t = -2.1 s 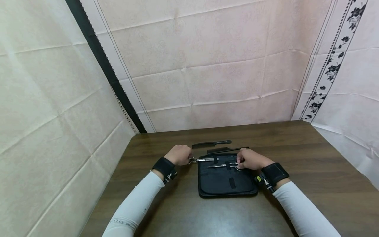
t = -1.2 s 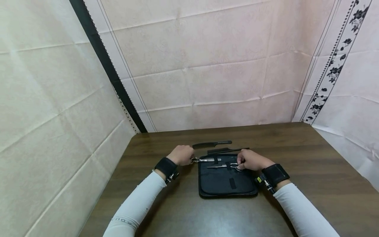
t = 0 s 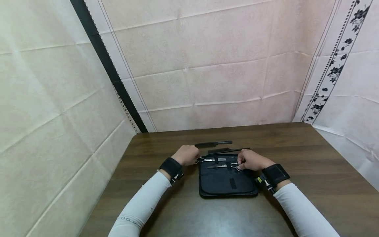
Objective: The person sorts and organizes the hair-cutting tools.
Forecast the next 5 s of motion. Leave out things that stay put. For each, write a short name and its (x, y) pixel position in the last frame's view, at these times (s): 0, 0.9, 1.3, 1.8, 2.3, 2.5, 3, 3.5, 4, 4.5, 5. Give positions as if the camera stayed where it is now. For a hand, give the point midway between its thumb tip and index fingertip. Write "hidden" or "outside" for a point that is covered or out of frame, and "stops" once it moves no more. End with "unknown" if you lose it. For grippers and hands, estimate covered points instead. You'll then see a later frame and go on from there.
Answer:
silver thinning scissors: (209, 160) (211, 160) (212, 160) (212, 160) (213, 160) (213, 160) (214, 160) (217, 160) stops
left hand: (194, 160) (199, 159) (199, 160) (201, 160) (202, 160) (202, 160) (203, 161) (205, 161) (207, 161) stops

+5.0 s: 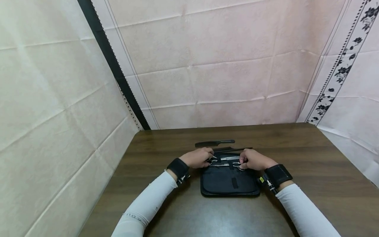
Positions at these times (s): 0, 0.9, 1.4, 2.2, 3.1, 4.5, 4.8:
left hand: (211, 162) (207, 155) (207, 155) (206, 153) (204, 159) (202, 159) (204, 156)

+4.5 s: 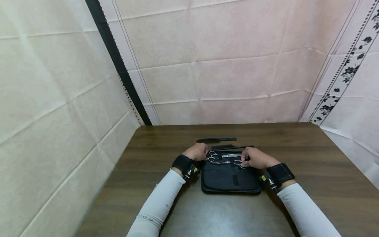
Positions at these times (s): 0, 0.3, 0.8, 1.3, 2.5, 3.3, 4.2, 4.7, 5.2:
left hand: (203, 157) (205, 154) (206, 152) (209, 150) (209, 150) (206, 170) stops
right hand: (241, 164) (238, 160) (236, 159) (236, 159) (236, 158) (236, 157) (227, 140) (222, 138) (223, 139)

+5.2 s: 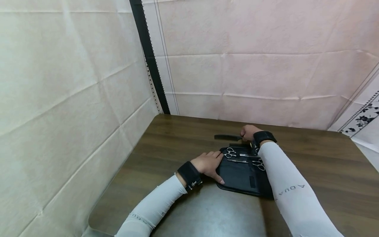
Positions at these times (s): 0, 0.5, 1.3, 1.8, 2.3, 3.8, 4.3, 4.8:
black comb with wide handle: (235, 138) (234, 137) (236, 133) (239, 135) (246, 146) (280, 170) (281, 176) (280, 178)
right hand: (243, 137) (242, 138) (245, 136) (250, 139) (257, 147) (296, 172) (302, 177) (300, 179)

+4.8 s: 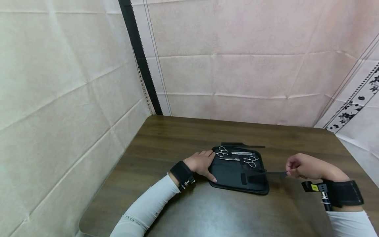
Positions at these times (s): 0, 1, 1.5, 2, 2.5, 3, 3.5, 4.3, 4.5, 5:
black comb with wide handle: (269, 174) (269, 177) (269, 179) (268, 180) (267, 181) (266, 181) (265, 181) stops
right hand: (288, 174) (282, 176) (279, 179) (278, 180) (277, 181) (274, 181) (273, 181) (272, 181) stops

